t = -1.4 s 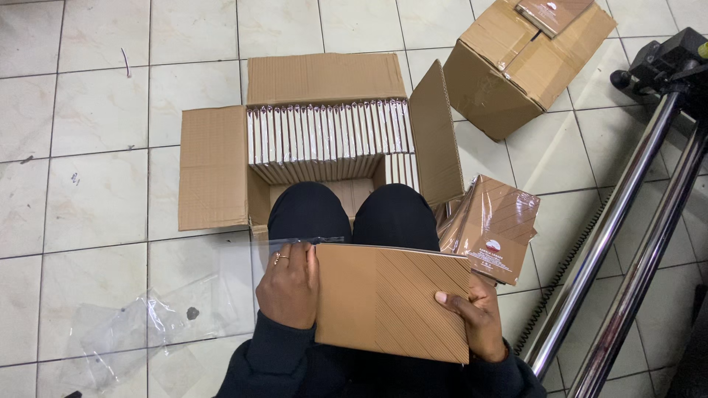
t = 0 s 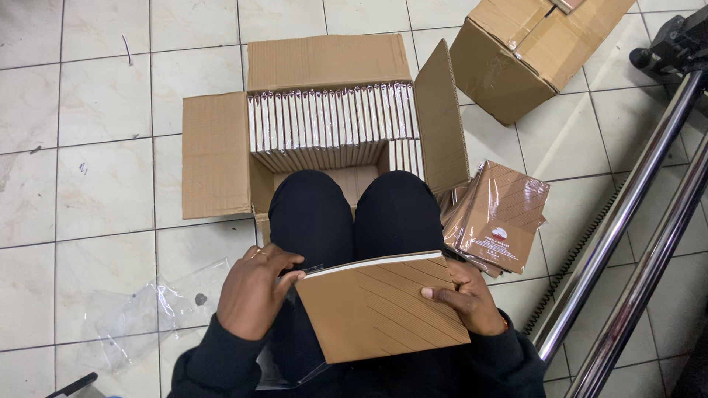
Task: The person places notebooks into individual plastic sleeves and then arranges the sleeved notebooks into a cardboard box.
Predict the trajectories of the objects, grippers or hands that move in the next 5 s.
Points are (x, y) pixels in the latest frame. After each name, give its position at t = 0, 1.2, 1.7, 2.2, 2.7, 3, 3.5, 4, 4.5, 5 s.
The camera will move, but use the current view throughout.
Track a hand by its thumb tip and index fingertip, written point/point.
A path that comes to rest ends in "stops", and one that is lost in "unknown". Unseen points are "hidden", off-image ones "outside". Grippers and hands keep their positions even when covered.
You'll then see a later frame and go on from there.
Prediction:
brown striped notebook: (382, 307) (385, 305) (379, 309) (374, 307) (374, 303) (369, 301) (374, 263) (371, 254) (377, 265) (447, 257)
clear plastic sleeve: (297, 321) (301, 329) (297, 322) (291, 318) (289, 304) (287, 293) (246, 224) (268, 213) (279, 216) (269, 231)
left hand: (304, 272)/(301, 259) (299, 294)/(287, 294) (285, 295)/(284, 304) (282, 292)/(280, 299) (277, 278)/(279, 291) (291, 270)/(287, 277) (269, 308)/(231, 326) (294, 273)/(280, 250) (317, 282)/(323, 280) (241, 291)/(255, 285)
right hand: (424, 292)/(415, 271) (422, 285)/(411, 263) (417, 290)/(408, 268) (412, 291)/(406, 274) (415, 292)/(408, 273) (411, 291)/(404, 269) (435, 268)/(434, 242) (425, 263)/(427, 241) (427, 277)/(432, 255) (475, 273)/(456, 266)

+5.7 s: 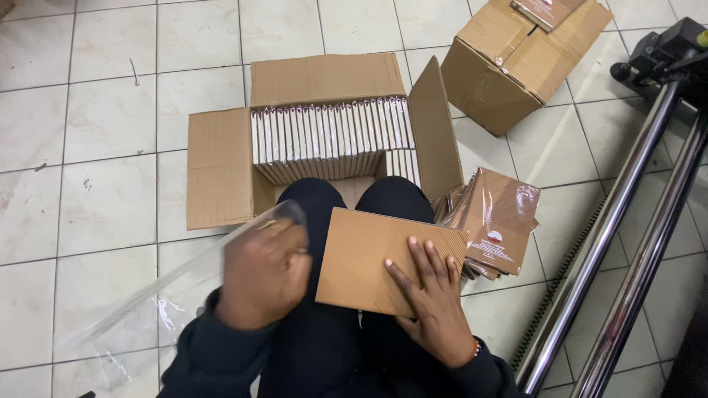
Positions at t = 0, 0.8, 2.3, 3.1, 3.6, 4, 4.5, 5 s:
brown striped notebook: (391, 264) (423, 301) (425, 304) (420, 296) (407, 300) (404, 282) (405, 272) (399, 261)
clear plastic sleeve: (199, 276) (297, 217) (295, 212) (311, 217) (309, 224) (299, 225) (313, 209) (315, 191)
left hand: (295, 256)/(292, 261) (347, 270)/(332, 225) (333, 239)/(330, 235) (338, 253)/(341, 220) (337, 265)/(340, 247) (339, 253)/(341, 243) (330, 274)/(339, 250) (346, 270)/(349, 264)
right hand: (394, 316)/(388, 263) (451, 301)/(448, 269) (475, 294)/(463, 265) (461, 286)/(453, 258) (445, 289)/(434, 247) (452, 278)/(448, 250) (447, 274)/(450, 249) (445, 273)/(452, 247)

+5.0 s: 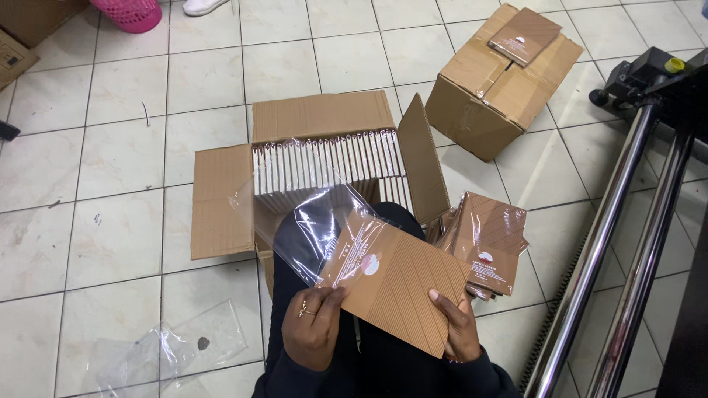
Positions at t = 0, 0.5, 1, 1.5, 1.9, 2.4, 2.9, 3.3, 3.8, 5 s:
clear plastic sleeve: (310, 219) (321, 216) (330, 219) (323, 221) (322, 222) (325, 219) (327, 218) (330, 216) (332, 210) (298, 203)
left hand: (340, 291)/(342, 285) (336, 278)/(334, 277) (324, 281)/(332, 278) (318, 273)/(312, 283) (322, 273)/(310, 261) (308, 255)/(311, 252) (308, 255)/(306, 256) (308, 258)/(305, 263) (318, 261)/(315, 262) (336, 251)/(323, 234)
right hand: (436, 292)/(443, 267) (424, 308)/(431, 278) (428, 305)/(435, 278) (427, 306)/(427, 281) (427, 307)/(428, 281) (426, 306)/(423, 302) (420, 314)/(427, 301) (411, 313)/(415, 291) (409, 309)/(419, 292) (447, 302)/(466, 277)

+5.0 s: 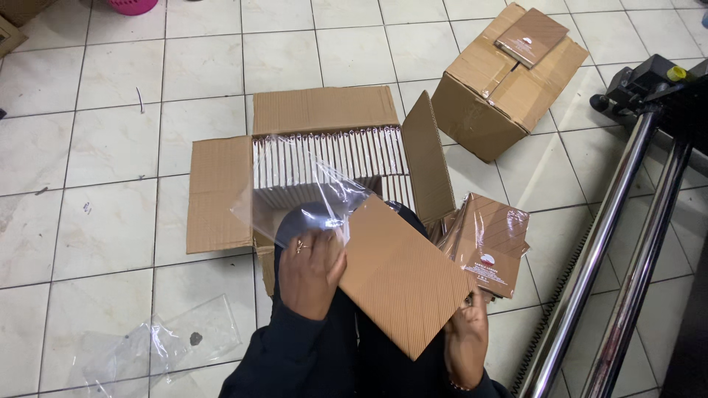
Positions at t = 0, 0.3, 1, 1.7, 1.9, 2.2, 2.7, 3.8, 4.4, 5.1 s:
brown striped notebook: (400, 275) (400, 272) (391, 298) (387, 301) (386, 297) (380, 300) (379, 306) (371, 276) (374, 293) (377, 292)
clear plastic sleeve: (304, 199) (304, 203) (282, 241) (275, 235) (271, 239) (259, 249) (267, 252) (324, 153) (305, 146) (362, 157)
left hand: (342, 249)/(329, 232) (351, 238)/(338, 229) (335, 230)/(332, 231) (329, 227)/(325, 230) (328, 227)/(326, 229) (336, 241)/(330, 231) (345, 243)/(332, 251) (316, 275)/(312, 251) (358, 281)/(327, 268) (400, 289)/(385, 274)
right hand: (452, 304)/(471, 278) (431, 297)/(435, 272) (421, 311)/(421, 291) (414, 325)/(413, 307) (414, 323)/(415, 292) (416, 326)/(416, 293) (420, 326)/(416, 293) (402, 322)/(406, 286) (400, 332)/(370, 310) (378, 337)/(366, 362)

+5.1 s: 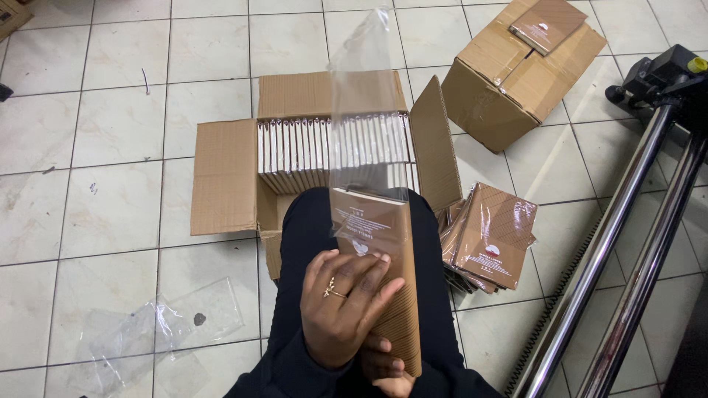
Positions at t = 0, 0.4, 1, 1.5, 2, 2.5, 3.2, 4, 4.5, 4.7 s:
brown striped notebook: (378, 279) (375, 281) (370, 282) (372, 280) (361, 262) (356, 261) (367, 254) (377, 238) (370, 231) (346, 232)
clear plastic sleeve: (367, 138) (368, 143) (353, 146) (355, 143) (329, 147) (330, 161) (349, 177) (360, 190) (356, 199) (332, 181)
left hand: (401, 276)/(386, 259) (380, 262)/(388, 255) (346, 261)/(364, 257) (354, 265)/(360, 263) (336, 266)/(327, 251) (337, 261)/(326, 246) (340, 253)/(325, 238) (360, 275)/(345, 274) (371, 280)/(363, 275) (354, 281)/(349, 276)
right hand: (378, 324)/(365, 347) (389, 321)/(372, 321) (387, 325)/(356, 325) (381, 331)/(361, 318) (372, 329)/(361, 310) (365, 331)/(370, 301) (373, 315)/(370, 292) (384, 296)/(380, 291) (373, 283)/(366, 298) (371, 299)/(356, 294)

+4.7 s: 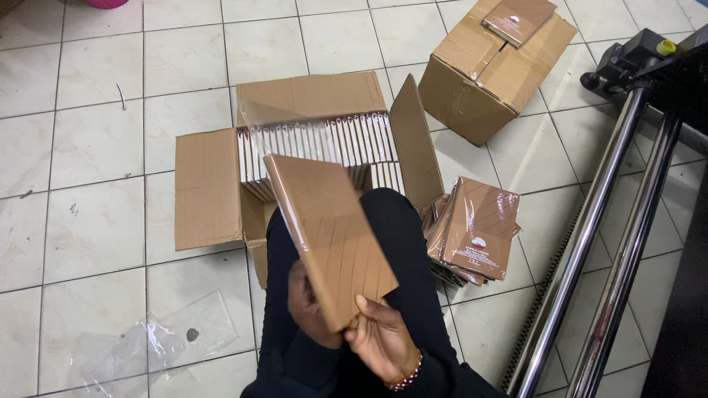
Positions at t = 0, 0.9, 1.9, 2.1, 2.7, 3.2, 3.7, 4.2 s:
brown striped notebook: (330, 238) (317, 253) (320, 254) (318, 253) (325, 234) stops
clear plastic sleeve: (310, 188) (299, 221) (318, 243) (320, 254) (330, 248) (326, 243) (328, 246) (323, 233)
left hand: (338, 287)/(333, 282) (338, 296)/(335, 276) (352, 329)/(337, 312) (361, 320)/(359, 319) (368, 314)/(382, 304) (361, 371)/(356, 358) (302, 320)/(308, 310) (303, 302)/(295, 307)
right hand: (360, 302)/(344, 299) (343, 304)/(333, 334) (338, 316)/(324, 309) (341, 313)/(330, 300) (340, 290)/(341, 272) (392, 297)/(395, 277) (400, 295)/(394, 298) (386, 272)/(388, 279)

